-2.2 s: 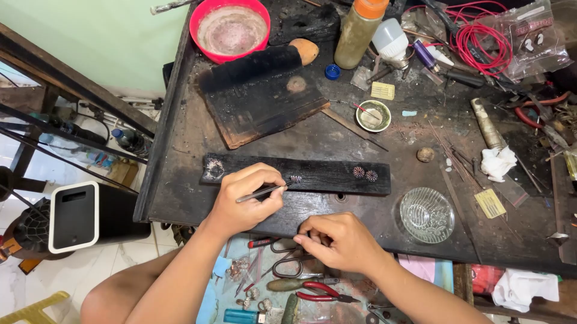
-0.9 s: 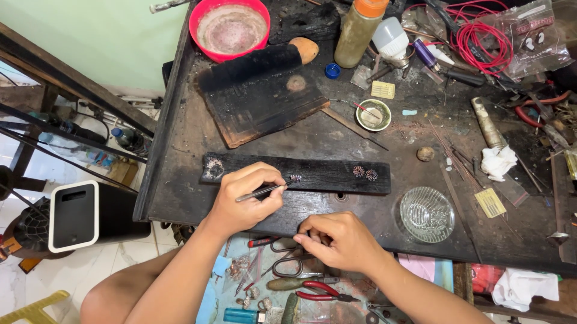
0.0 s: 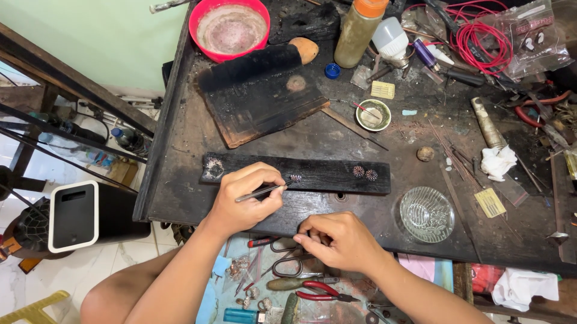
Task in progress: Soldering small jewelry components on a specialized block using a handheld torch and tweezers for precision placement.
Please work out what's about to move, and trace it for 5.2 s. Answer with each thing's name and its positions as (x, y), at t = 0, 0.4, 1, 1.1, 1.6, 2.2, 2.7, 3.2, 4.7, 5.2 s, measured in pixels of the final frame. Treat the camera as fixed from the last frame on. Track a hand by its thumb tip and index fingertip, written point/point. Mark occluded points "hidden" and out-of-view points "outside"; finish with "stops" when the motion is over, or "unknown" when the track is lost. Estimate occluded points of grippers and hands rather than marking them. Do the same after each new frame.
metal tweezers: (260, 193) (260, 192) (259, 193) (259, 193) (259, 192) (259, 192) (258, 193) (258, 193) (299, 221) (303, 221)
left hand: (280, 187)/(281, 186) (281, 187)/(281, 186) (280, 187)/(280, 186) (280, 186)/(281, 186) (280, 187)/(280, 186) (280, 186)/(280, 186) (280, 187)/(280, 185) (278, 187)/(277, 186) (297, 294)/(294, 288) unknown
right hand: (298, 238)/(305, 239) (297, 238)/(304, 239) (297, 238)/(304, 239) (297, 238)/(304, 239) (297, 238)/(304, 239) (297, 238)/(304, 239) (298, 238)/(304, 239) (297, 238)/(304, 239) (312, 233)/(313, 227) (319, 226)/(319, 223)

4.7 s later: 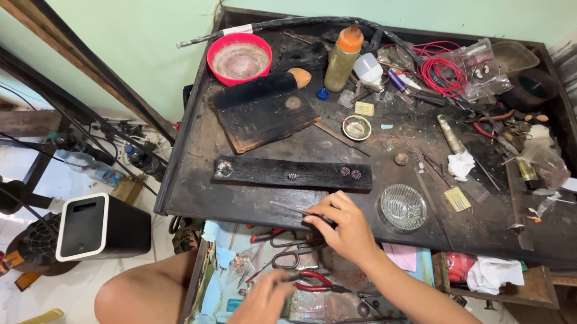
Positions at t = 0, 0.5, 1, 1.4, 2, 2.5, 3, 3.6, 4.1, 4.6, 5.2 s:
gas soldering torch with bent nozzle: hidden hidden hidden hidden hidden hidden hidden (101, 265) (226, 232) (316, 229) (317, 238)
teal lighter: (234, 304) (234, 304) (234, 304) (234, 304) (234, 304) (234, 304) (234, 304) (234, 304) hidden hidden (273, 233)
blue-lined tool drawer: (312, 279) (312, 279) (312, 279) (312, 268) (311, 262) stops
small black handle-shaped tool: (328, 221) (329, 220) (327, 219) (326, 227) (309, 269) (306, 269) hidden hidden hidden hidden hidden
right hand: (307, 218)/(308, 214) (313, 215)/(313, 213) (310, 217)/(311, 209) (309, 225)/(308, 217) (284, 268)/(284, 267) (280, 271)/(277, 268) (271, 276)/(268, 274) (181, 322)/(177, 291) (253, 280)/(242, 274) (306, 289)/(308, 260) (304, 300)/(322, 259)

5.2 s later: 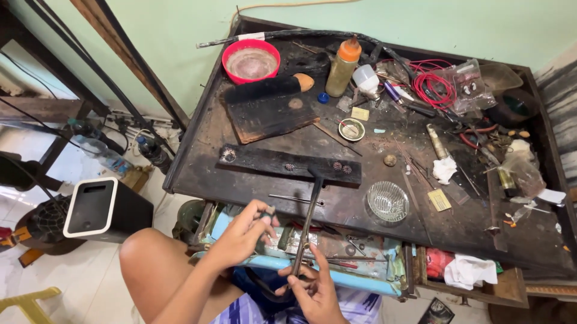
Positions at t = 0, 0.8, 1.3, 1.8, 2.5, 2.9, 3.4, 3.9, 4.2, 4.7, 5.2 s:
metal tweezers: (296, 200) (296, 200) (296, 200) (296, 200) (286, 200) (307, 213) (321, 196) (326, 177) (310, 177) stops
gas soldering torch with bent nozzle: (307, 225) (288, 225) (276, 222) (252, 217) (258, 214) stops
teal lighter: (268, 216) (282, 201) (268, 220) (255, 237) stops
left hand: (267, 220)/(272, 217) (285, 178)/(282, 207) (258, 221)/(264, 232) (247, 245)/(244, 225) (250, 246)/(253, 235) (251, 247)/(251, 238) stops
right hand: (291, 279)/(310, 245) (274, 283)/(291, 243) (264, 282)/(276, 242) (255, 282)/(266, 229) (300, 205)/(288, 192) (315, 212)/(309, 208) (328, 201)/(322, 204) (326, 189)/(329, 173) (316, 185)/(315, 179) (315, 188)/(314, 182) (315, 191)/(317, 187)

